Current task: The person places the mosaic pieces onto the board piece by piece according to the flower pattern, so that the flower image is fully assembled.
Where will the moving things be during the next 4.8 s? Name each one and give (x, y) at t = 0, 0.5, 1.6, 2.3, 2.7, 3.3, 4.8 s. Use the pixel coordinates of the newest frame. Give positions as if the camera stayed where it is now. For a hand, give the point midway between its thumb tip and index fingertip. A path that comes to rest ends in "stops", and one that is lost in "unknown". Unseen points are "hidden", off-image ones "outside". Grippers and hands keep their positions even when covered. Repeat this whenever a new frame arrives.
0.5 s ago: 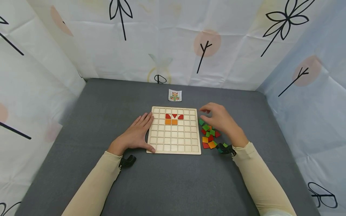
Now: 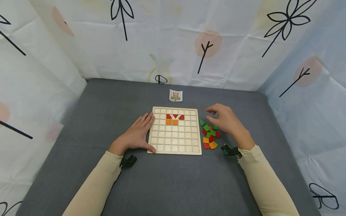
orange square tile: (226, 130) (226, 130) (226, 130) (226, 130) (226, 130) (226, 129) (221, 122)
right hand: (207, 116) (213, 117) (224, 120) (226, 126) (227, 129) (226, 131) (221, 124)

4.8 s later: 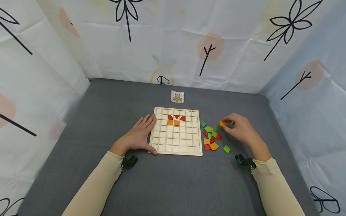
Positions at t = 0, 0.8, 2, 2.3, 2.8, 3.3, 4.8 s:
orange square tile: (222, 124) (216, 121) (201, 118) (196, 118) (190, 119) (187, 121) (182, 123)
right hand: (222, 126) (216, 123) (200, 120) (196, 120) (189, 121) (185, 122) (182, 123)

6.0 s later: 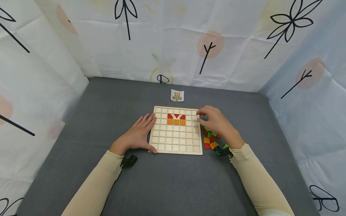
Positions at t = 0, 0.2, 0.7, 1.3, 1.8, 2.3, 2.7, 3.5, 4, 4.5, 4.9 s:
right hand: (196, 118) (199, 118) (205, 118) (211, 119) (213, 120) (214, 121) (214, 123) (213, 126) (212, 126) (210, 127) (209, 128)

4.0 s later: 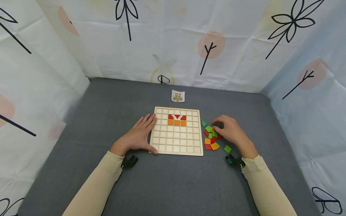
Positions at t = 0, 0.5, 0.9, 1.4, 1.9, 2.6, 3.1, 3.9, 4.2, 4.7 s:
orange square tile: (212, 129) (212, 129) (211, 128) (212, 128) (212, 128) (212, 127) (213, 126) (210, 124) (208, 123) (203, 123)
right hand: (213, 127) (210, 128) (210, 129) (210, 130) (210, 130) (211, 129) (212, 127) (208, 126) (207, 126) (202, 126)

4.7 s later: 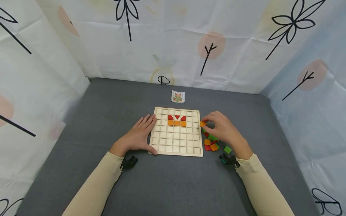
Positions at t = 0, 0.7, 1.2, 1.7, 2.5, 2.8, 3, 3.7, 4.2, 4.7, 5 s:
orange square tile: (203, 124) (198, 124) (194, 124) (191, 124) (186, 124) (183, 125) (182, 125) (178, 128) stops
right hand: (202, 126) (197, 126) (193, 126) (190, 125) (185, 126) (183, 126) (181, 126) (176, 129) stops

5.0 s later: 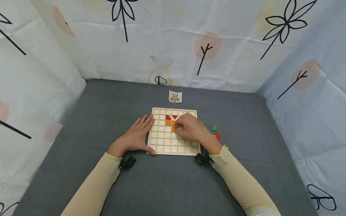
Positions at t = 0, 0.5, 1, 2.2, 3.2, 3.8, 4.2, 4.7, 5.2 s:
dark green tile: (202, 123) (202, 123) (202, 123) (202, 123) (201, 123) (202, 123) (202, 122) (200, 121) (195, 121)
right hand: (175, 129) (182, 125) (190, 121) (201, 122) (199, 125) (200, 125) (200, 124) (199, 123) (194, 123)

